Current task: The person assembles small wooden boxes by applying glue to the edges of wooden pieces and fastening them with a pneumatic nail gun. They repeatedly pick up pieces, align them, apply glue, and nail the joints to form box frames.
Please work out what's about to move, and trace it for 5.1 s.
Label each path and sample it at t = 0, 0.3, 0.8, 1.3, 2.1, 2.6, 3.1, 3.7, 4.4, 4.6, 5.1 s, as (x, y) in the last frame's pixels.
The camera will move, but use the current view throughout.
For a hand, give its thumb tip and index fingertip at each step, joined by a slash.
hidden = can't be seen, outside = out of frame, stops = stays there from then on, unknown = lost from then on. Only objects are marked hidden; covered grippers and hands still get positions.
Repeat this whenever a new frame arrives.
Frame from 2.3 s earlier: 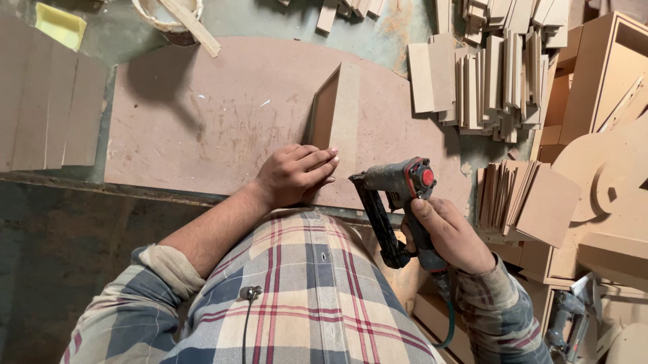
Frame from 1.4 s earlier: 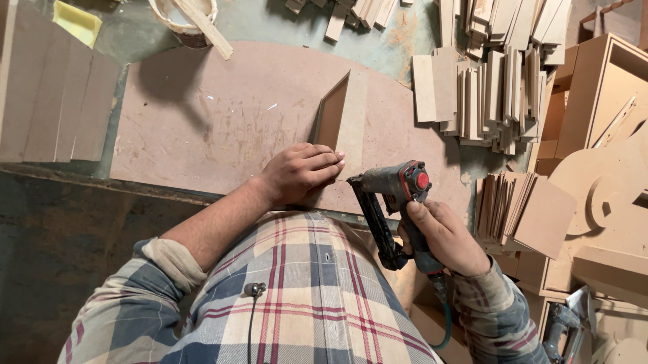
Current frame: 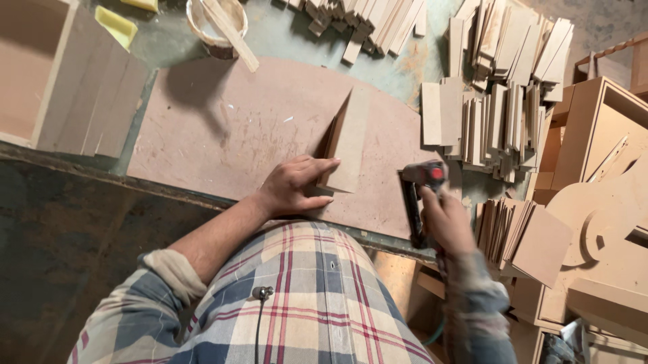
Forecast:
pneumatic nail gun with red cap: (423, 197) (404, 187) (393, 187) (399, 193) stops
shallow square wooden box: (344, 140) (321, 135) (333, 136) (344, 116) (337, 122) (337, 128) (336, 130) (330, 134) (331, 134) (333, 133) (338, 135)
left hand: (327, 198)/(338, 160) (310, 177)/(298, 134) (307, 164)/(319, 113) (337, 77)/(358, 67) (325, 175)/(328, 156) (323, 183)/(325, 175) (318, 185)/(323, 167) (301, 180)/(304, 176) (301, 181)/(302, 179) (299, 183)/(310, 156) (322, 185)/(325, 181)
right hand: (427, 194)/(425, 204) (376, 190)/(395, 175) (369, 196)/(386, 182) (351, 177)/(370, 158) (340, 177)/(346, 157) (340, 184)/(345, 168) (339, 186)/(351, 165) (320, 185)/(319, 179) (317, 188)/(317, 179) (327, 191)/(335, 175) (340, 189)/(344, 181)

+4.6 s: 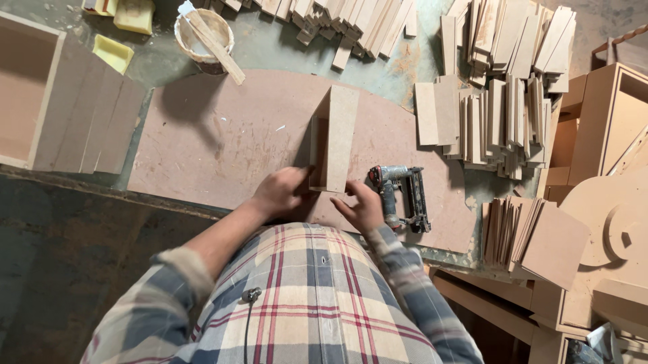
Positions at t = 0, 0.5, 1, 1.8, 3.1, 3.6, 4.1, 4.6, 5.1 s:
pneumatic nail gun with red cap: (400, 195) (400, 195) (400, 195) (390, 226) (392, 209) (386, 209) (385, 206) (404, 185) (392, 190)
shallow square wooden box: (334, 141) (334, 142) (332, 140) (330, 138) (333, 136) (333, 134) (337, 131) (296, 138) (326, 142)
left hand: (304, 192)/(312, 165) (322, 191)/(324, 187) (323, 191)/(324, 188) (321, 190)/(322, 189) (329, 191)/(330, 187) (324, 191)/(329, 185) (328, 196)/(339, 171) (287, 175)/(254, 136) (296, 177)/(292, 154)
right hand: (331, 198)/(338, 181) (340, 195)/(343, 186) (363, 192)/(373, 179) (387, 214)/(388, 233) (394, 201)/(396, 222) (384, 203)/(395, 229) (381, 201)/(397, 230) (385, 188)/(404, 178) (330, 195)/(341, 166)

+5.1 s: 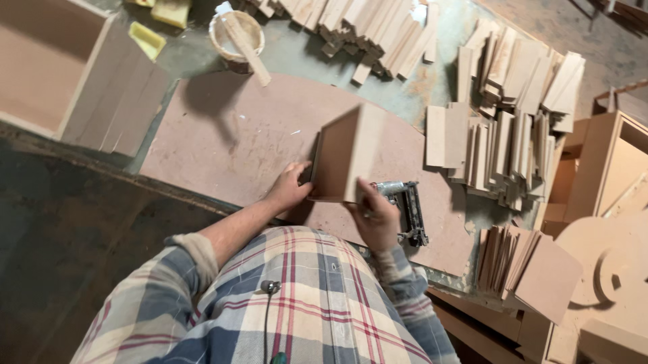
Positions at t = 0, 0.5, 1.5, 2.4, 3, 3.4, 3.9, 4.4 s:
pneumatic nail gun with red cap: (402, 208) (402, 208) (395, 215) (397, 223) (396, 222) (396, 222) (396, 223) (434, 221)
left hand: (309, 184)/(308, 161) (331, 203)/(335, 195) (333, 202)/(330, 203) (334, 204)/(333, 201) (335, 201)/(335, 200) stops
right hand: (345, 206)/(360, 179) (340, 208)/(352, 175) (384, 214)/(402, 212) (401, 220)/(405, 246) (401, 222)/(406, 247) (401, 223)/(398, 234) (403, 228)/(397, 218) (477, 213)/(441, 218)

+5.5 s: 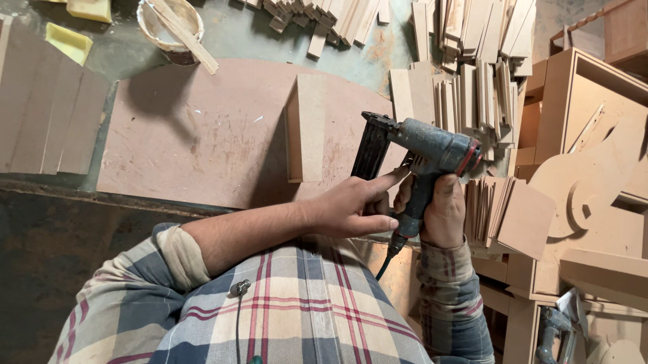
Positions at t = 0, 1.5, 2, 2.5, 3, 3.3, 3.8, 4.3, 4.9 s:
pneumatic nail gun with red cap: (413, 167) (403, 175) (400, 175) (400, 174) (399, 174) (398, 174) (393, 196) (369, 193) (373, 189)
shallow square wooden box: (306, 128) (306, 128) (306, 128) (306, 128) (306, 128) (306, 128) (306, 118) (295, 119) (297, 119)
left hand: (391, 224)/(407, 165) (351, 195)/(353, 193) (344, 194)/(346, 192) (344, 193)/(346, 192) (344, 192)/(346, 191) (343, 192)/(346, 189) (303, 183)/(306, 162) (305, 171)/(302, 170) (312, 170)/(308, 169)
right hand: (455, 176)/(415, 167) (429, 177)/(407, 173) (443, 166)/(410, 169) (450, 154)/(402, 164) (447, 153)/(405, 166) (443, 156)/(391, 165) (389, 197)/(386, 197) (364, 190)/(376, 207) (367, 187)/(374, 201)

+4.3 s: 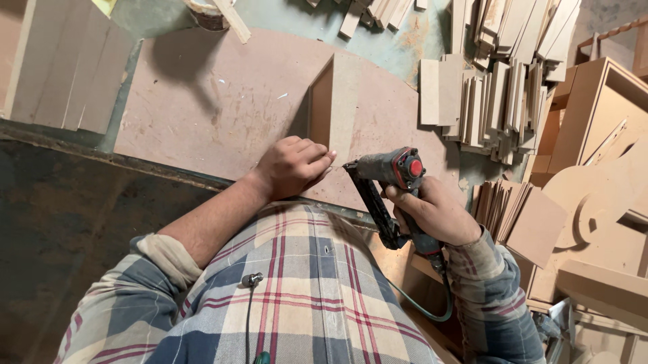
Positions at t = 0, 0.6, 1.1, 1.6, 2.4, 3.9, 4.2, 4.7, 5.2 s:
shallow square wooden box: (333, 106) (337, 107) (338, 107) (337, 105) (341, 106) (308, 138) (218, 108) outside outside
left hand: (329, 161)/(326, 159) (336, 160)/(332, 159) (336, 159)/(335, 157) (338, 159)/(338, 158) (335, 158)/(353, 134) (235, 156)/(232, 118) (106, 139)/(132, 107) outside (99, 136)/outside
right hand: (389, 189)/(397, 208) (392, 186)/(396, 201) (392, 183)/(399, 199) (391, 182)/(395, 194) (383, 187)/(398, 206) (347, 170)/(348, 146) (276, 156)/(280, 116) (149, 67)/outside outside

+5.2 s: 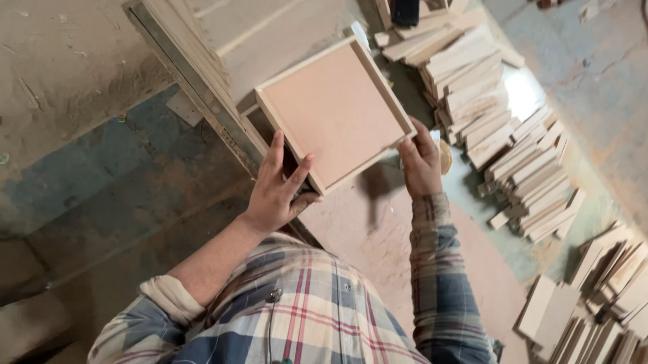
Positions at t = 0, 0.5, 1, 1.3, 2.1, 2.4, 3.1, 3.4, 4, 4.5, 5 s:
pneumatic nail gun with red cap: hidden hidden hidden hidden (428, 340) (444, 361) outside stops
shallow square wooden box: (335, 114) (346, 113) (360, 130) (351, 99) stops
small bunch of wooden strips: hidden hidden hidden hidden hidden hidden outside outside (433, 315) (436, 319) (415, 297)
thin wooden strip: hidden hidden hidden hidden hidden hidden hidden hidden (449, 254) (410, 284) (415, 291)
left hand: (323, 205)/(311, 158) (327, 204)/(321, 163) (337, 207)/(328, 165) (323, 204)/(300, 153) (406, 260)/(419, 271) (421, 331)/(433, 327) (422, 289)/(425, 277) (480, 223)/(493, 209) (428, 264)/(428, 261) (386, 310)/(394, 300) (395, 302)/(431, 282)
right hand: (403, 139)/(402, 118) (420, 138)/(417, 122) (429, 154)/(425, 144) (414, 170)/(412, 163) (412, 334)/(439, 339) outside outside outside (431, 314)/(434, 320) (447, 322)/(439, 306) (407, 296)/(419, 273)

